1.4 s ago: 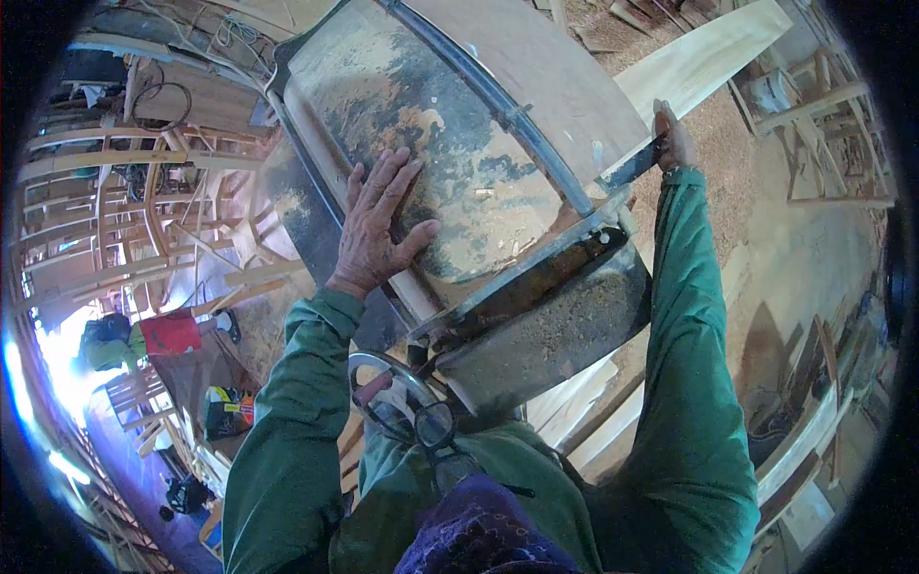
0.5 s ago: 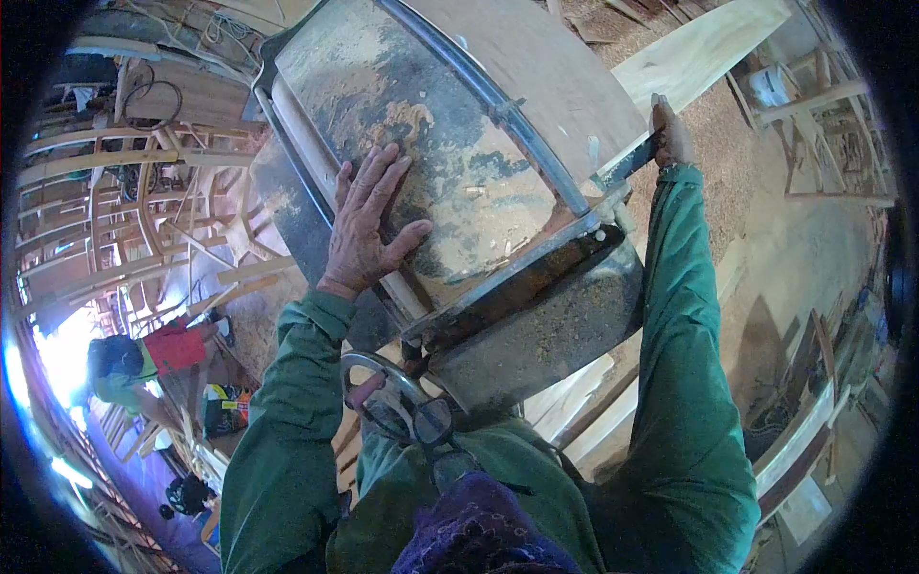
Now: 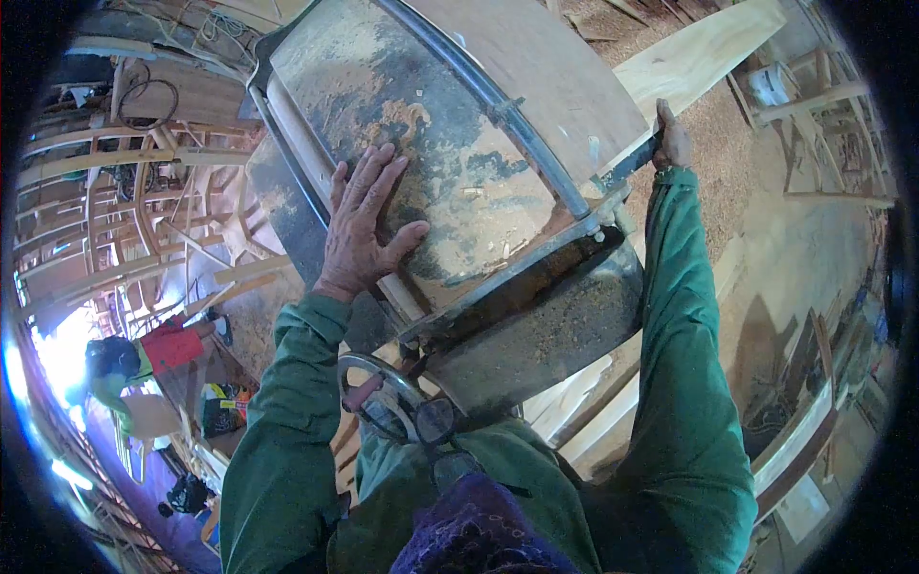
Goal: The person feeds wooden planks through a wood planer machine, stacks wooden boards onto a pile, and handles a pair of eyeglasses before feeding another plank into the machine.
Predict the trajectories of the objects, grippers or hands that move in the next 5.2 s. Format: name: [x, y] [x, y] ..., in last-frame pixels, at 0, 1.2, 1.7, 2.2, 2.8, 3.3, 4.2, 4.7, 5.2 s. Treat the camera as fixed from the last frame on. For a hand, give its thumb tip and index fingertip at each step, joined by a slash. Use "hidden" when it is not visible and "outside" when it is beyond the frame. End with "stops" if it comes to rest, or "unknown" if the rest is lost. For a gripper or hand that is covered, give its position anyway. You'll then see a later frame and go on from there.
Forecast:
long pale wooden plank: [678, 73] [629, 367] [476, 432] [441, 433] [405, 469] [393, 480] [468, 468] [467, 481] [464, 478]
stack of long pale boards: [566, 399] [566, 399] [566, 399] [566, 399] [566, 399] [566, 399] [566, 399] [566, 399] [460, 476]
right hand: [663, 99]/[652, 103] [631, 405]/[612, 409] [407, 500]/[398, 499] [372, 488]/[366, 483] [365, 499]/[365, 493] [348, 519]/[345, 516] [415, 499]/[416, 495] [421, 485]/[423, 488] [423, 477]/[422, 481]

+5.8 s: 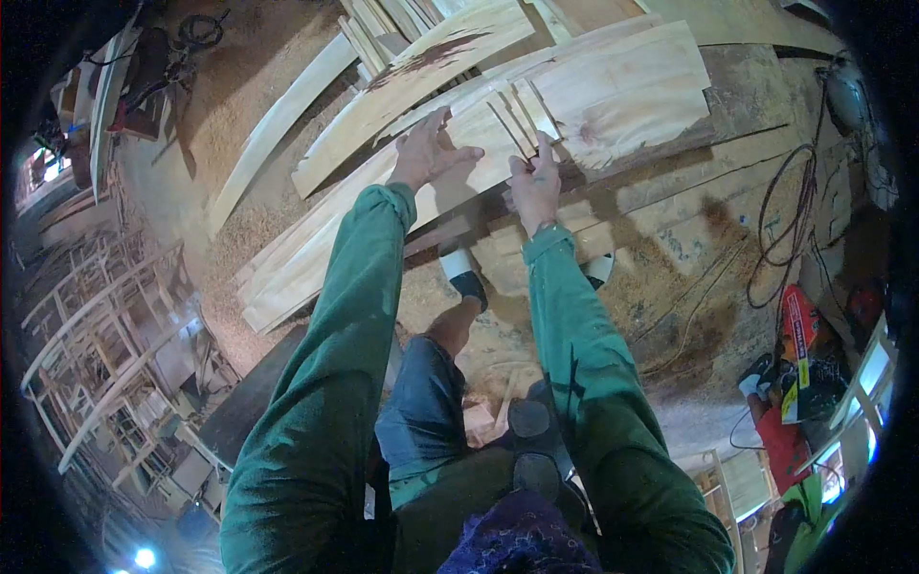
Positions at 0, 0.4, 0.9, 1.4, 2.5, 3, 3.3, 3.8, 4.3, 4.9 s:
long pale wooden plank: [373, 179] [376, 188] [383, 180] [368, 204] [339, 266] [327, 265] [331, 253] [385, 455] stops
pale plank with dark bark streaks: [402, 86] [402, 86] [402, 86] [402, 86] [402, 86] [402, 86] [402, 86] [402, 86] [412, 96] [386, 249]
stack of long pale boards: [382, 187] [383, 192] [384, 181] [377, 188] [342, 245] [324, 250] [324, 238] [376, 444] stops
left hand: [479, 157]/[446, 116] [474, 175]/[445, 131] [481, 176]/[457, 119] [496, 181]/[463, 126] [380, 267]/[399, 263] [371, 246]/[392, 234] [375, 236]/[394, 226] [367, 232]/[377, 231] [356, 300]/[375, 292] [304, 338]/[307, 316]
right hand: [515, 161]/[544, 135] [507, 181]/[531, 156] [520, 168]/[560, 135] [514, 178]/[558, 139] [495, 168]/[562, 133] [494, 156]/[559, 132] [502, 146]/[561, 125] [485, 31]/[514, 21] [426, 46]/[443, 36] [376, 478]/[337, 459]

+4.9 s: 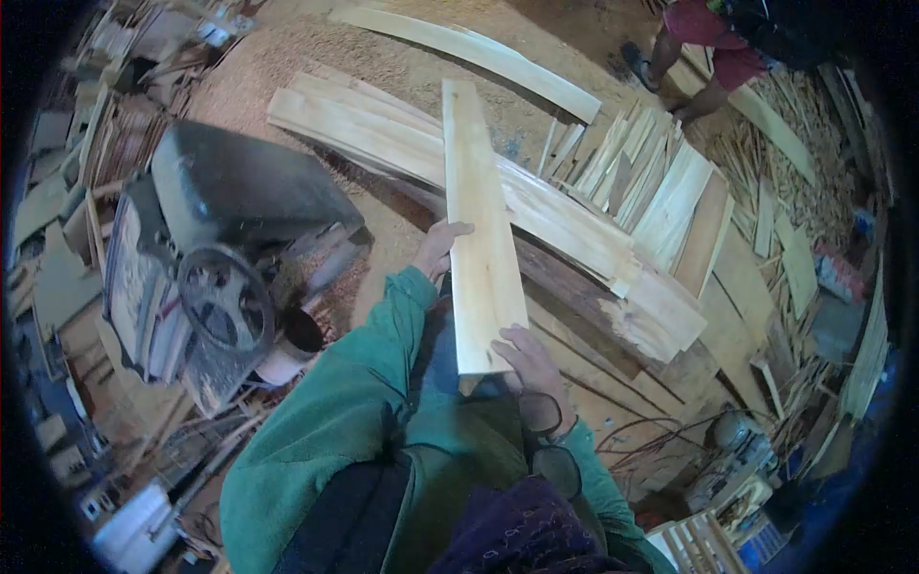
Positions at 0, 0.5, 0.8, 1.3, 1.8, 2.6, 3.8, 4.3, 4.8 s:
pale plank with dark bark streaks: [481, 222] [470, 234] [459, 295] [386, 373] [393, 390] [387, 396] [386, 447] [365, 411] [354, 385]
left hand: [472, 229]/[479, 218] [450, 446]/[448, 408] [437, 525]/[430, 493] [398, 554]/[374, 550] [392, 555]/[379, 538] [427, 559]/[423, 553] outside [404, 550]/[414, 546] [386, 526]/[396, 524]
right hand: [505, 377]/[498, 345] [533, 427]/[540, 386] [458, 455]/[460, 412] [317, 497]/[315, 503] [308, 513]/[314, 521] [337, 499]/[307, 474] [358, 503]/[356, 500] [370, 491]/[370, 487] [357, 459]/[354, 456]

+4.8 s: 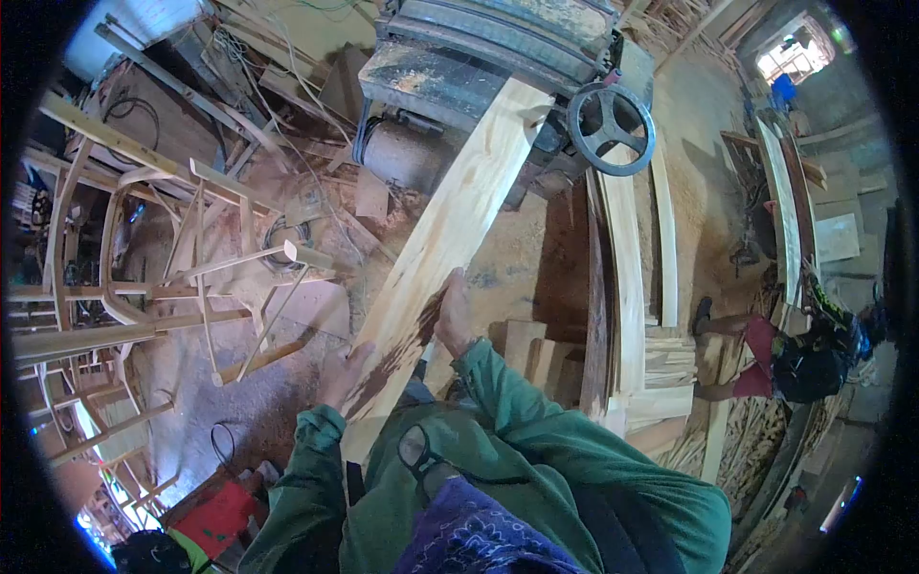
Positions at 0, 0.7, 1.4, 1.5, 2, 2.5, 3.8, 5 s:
pale plank with dark bark streaks: [445, 241] [441, 244] [447, 228] [449, 224] [461, 219] [469, 200] [491, 155] [498, 120]
left hand: [369, 348]/[359, 359] [375, 352]/[368, 353] [393, 323]/[379, 324] [396, 316]/[380, 317] [405, 297]/[385, 306] [410, 292]/[395, 285] [444, 219]/[441, 221] [455, 183]/[448, 172]
right hand: [459, 272]/[438, 269] [481, 299]/[469, 315] [529, 388]/[526, 398] [528, 386]/[523, 396] [474, 304]/[449, 324] [539, 383]/[533, 395] [539, 410]/[535, 417] [571, 390]/[559, 398]

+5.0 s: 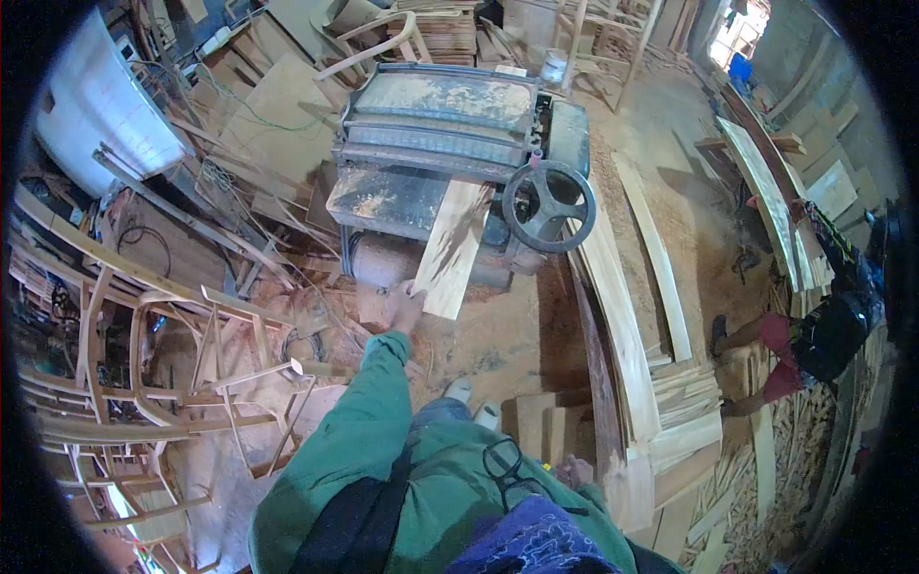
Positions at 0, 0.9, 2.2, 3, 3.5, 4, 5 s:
pale plank with dark bark streaks: [464, 215] [474, 230] [513, 66] stops
left hand: [423, 292]/[416, 283] [427, 242]/[425, 243] [494, 103]/[472, 88] [492, 107]/[462, 90] stops
right hand: [572, 454]/[561, 463] [569, 363]/[566, 373] [589, 100]/[585, 105] [528, 80]/[531, 87] [520, 80]/[523, 89] [520, 75]/[518, 85] [517, 73]/[516, 77]

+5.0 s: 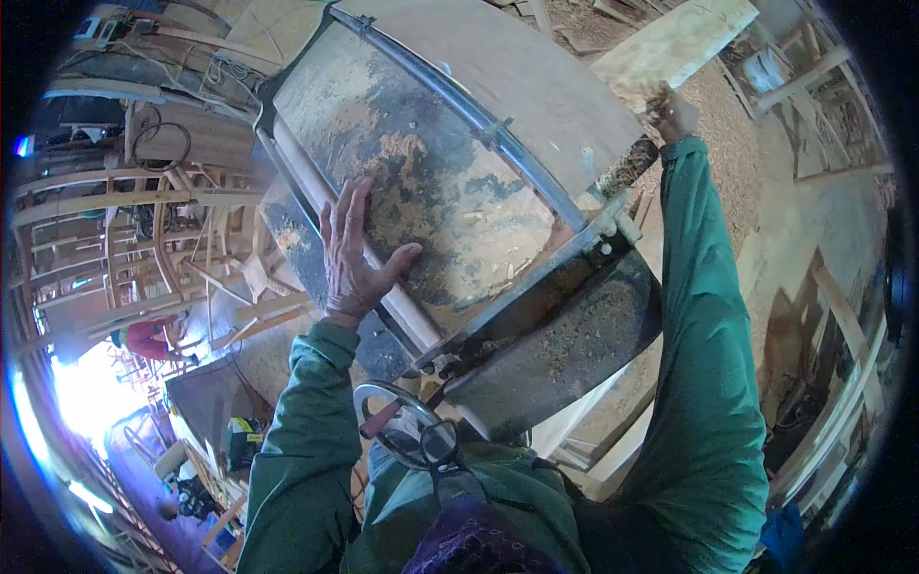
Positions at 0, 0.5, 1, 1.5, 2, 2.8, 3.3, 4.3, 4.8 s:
pale plank with dark bark streaks: [661, 60] [663, 61] [705, 121] [726, 307] [568, 454] [401, 511] [403, 511] [449, 471] [456, 460]
left hand: [420, 248]/[366, 179] [420, 249]/[366, 179] [418, 250]/[368, 180] [409, 244]/[369, 191] [400, 273]/[365, 217] [395, 282]/[385, 211] [318, 381]/[312, 358] [481, 481]/[502, 483] [484, 476]/[509, 481]
right hand: [665, 80]/[657, 86] [661, 83]/[653, 84] [743, 92]/[743, 88] [776, 281]/[767, 273] [539, 502]/[540, 498] [369, 523]/[362, 519] [381, 523]/[377, 521] [442, 477]/[441, 476] [497, 534]/[493, 534]

